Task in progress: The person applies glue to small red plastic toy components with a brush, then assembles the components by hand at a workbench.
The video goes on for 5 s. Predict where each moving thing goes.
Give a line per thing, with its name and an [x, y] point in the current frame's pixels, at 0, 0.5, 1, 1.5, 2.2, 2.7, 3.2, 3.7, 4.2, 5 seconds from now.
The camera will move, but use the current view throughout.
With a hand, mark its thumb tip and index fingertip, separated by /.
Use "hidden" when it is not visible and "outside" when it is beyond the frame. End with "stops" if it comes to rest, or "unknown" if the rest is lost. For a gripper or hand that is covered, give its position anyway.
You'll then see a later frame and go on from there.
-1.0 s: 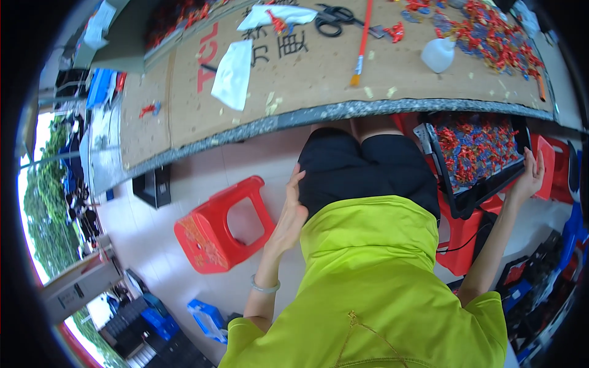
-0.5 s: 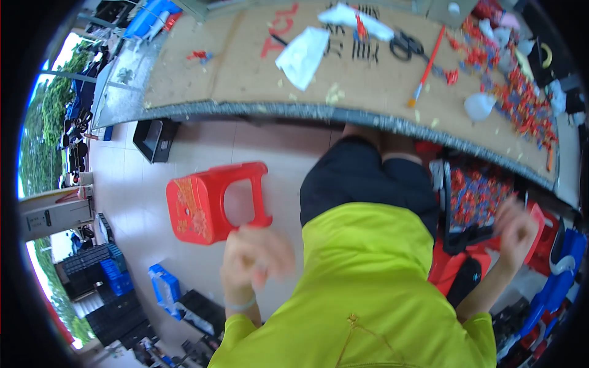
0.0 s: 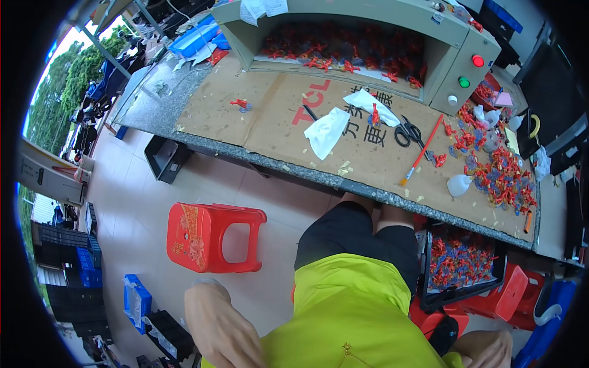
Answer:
red toy figure with yellow and blue base: hidden hidden hidden hidden hidden hidden hidden [315, 52] [352, 169] [372, 195]
left hand: outside [287, 287]/[293, 279] [345, 200]/[352, 196] [345, 210]/[350, 206] [312, 166]/[314, 161] [293, 42]/[289, 33] [301, 31]/[296, 25] [306, 39]/[310, 39] [337, 161]/[351, 160] [371, 205]/[376, 193]
right hand: outside [379, 270]/[374, 260] [358, 248]/[361, 241] [362, 262]/[360, 251] [366, 256]/[360, 244] [359, 200]/[366, 187] [364, 190]/[374, 178] [354, 183]/[363, 172] [376, 257]/[376, 258] [385, 193]/[384, 185]

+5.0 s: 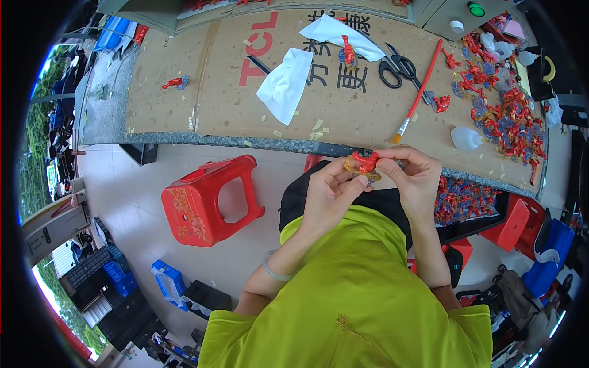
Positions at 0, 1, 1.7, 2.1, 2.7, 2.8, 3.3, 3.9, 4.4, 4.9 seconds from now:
red-handled brush: [420, 92] [420, 92] [454, 132] [461, 154] [421, 99] [395, 70] [372, 66] [366, 76] stops
red toy figure with yellow and blue base: [364, 165] [339, 154] [349, 159] [344, 159] [311, 154] [311, 143] [301, 141] [334, 139] [321, 147] [317, 142]
left hand: [364, 177]/[369, 160] [341, 166]/[342, 153] [349, 168]/[348, 166] [346, 171]/[341, 168] [318, 161]/[320, 153] [314, 153]/[316, 145] [302, 148]/[307, 140] [332, 156]/[332, 143] [321, 158]/[327, 150] [317, 156]/[321, 146]
right hand: [380, 162]/[378, 151] [406, 126]/[422, 114] [393, 147]/[400, 139] [370, 161]/[376, 155] [356, 158]/[360, 158] [372, 147]/[378, 140] [359, 123]/[365, 106] [396, 150]/[396, 141] [410, 179]/[411, 168] unknown

